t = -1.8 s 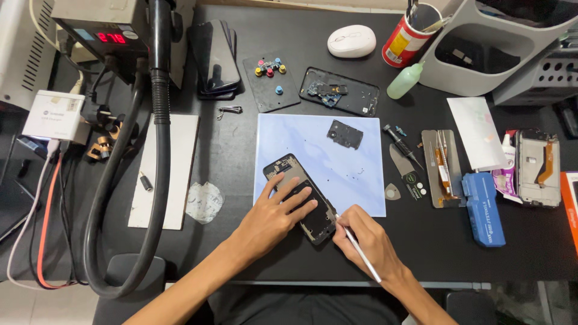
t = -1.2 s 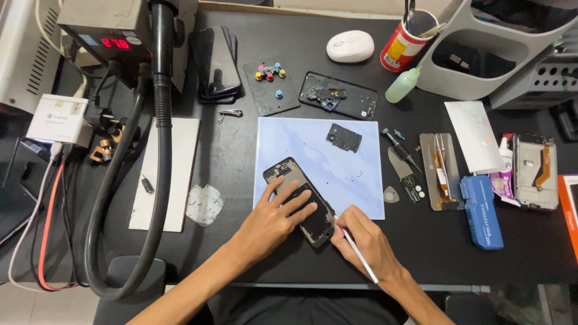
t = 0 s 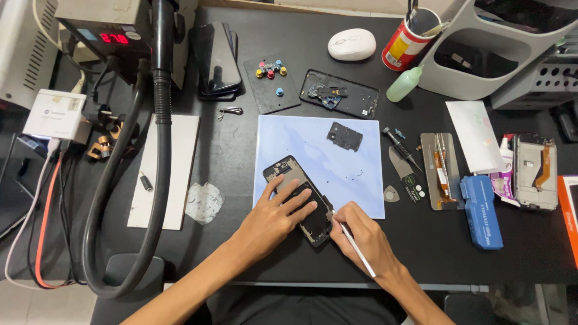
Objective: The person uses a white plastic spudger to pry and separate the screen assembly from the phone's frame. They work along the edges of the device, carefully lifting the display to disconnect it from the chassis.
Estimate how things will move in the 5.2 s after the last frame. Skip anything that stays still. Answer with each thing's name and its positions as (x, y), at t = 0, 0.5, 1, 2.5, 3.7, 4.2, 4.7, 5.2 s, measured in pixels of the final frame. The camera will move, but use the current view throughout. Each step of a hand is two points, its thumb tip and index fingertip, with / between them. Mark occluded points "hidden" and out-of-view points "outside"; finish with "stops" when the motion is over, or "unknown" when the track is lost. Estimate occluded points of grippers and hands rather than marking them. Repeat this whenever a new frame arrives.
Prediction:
white-handled pry blade tool: (350, 240) (349, 237) (352, 240) (344, 235) (348, 234) (347, 238) (348, 228) (348, 237)
right hand: (335, 225)/(340, 218) (333, 223)/(338, 218) (335, 225)/(340, 221) (328, 222)/(330, 212) (329, 218)/(333, 212) (330, 223)/(334, 214) (335, 213)/(342, 207) (336, 220)/(341, 219)

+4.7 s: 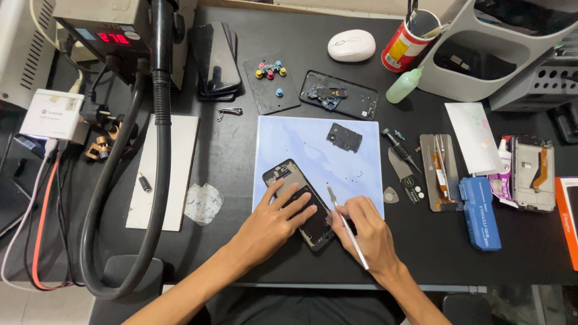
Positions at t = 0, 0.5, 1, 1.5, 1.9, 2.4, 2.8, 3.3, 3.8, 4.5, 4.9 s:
white-handled pry blade tool: (349, 230) (349, 239) (357, 239) (372, 242) (364, 243) (361, 251) (348, 243) (350, 248) (350, 247) (339, 232) (335, 230)
black phone frame with exposed metal: (300, 205) (301, 205) (302, 204) (303, 207) (311, 226) stops
left hand: (293, 224)/(313, 205) (293, 224)/(314, 205) (292, 224)/(315, 205) (287, 221)/(312, 201) (298, 240)/(320, 216) (296, 239)/(319, 215) (297, 237)/(317, 212) stops
right hand: (335, 215)/(342, 209) (336, 222)/(341, 221) (347, 225)/(350, 217) (357, 224)/(361, 220) (349, 236)/(352, 222) (344, 239)/(353, 233) (334, 233)/(341, 229) (335, 235)/(343, 232) (334, 234)/(340, 231) (325, 221)/(333, 219) (323, 220)/(329, 216)

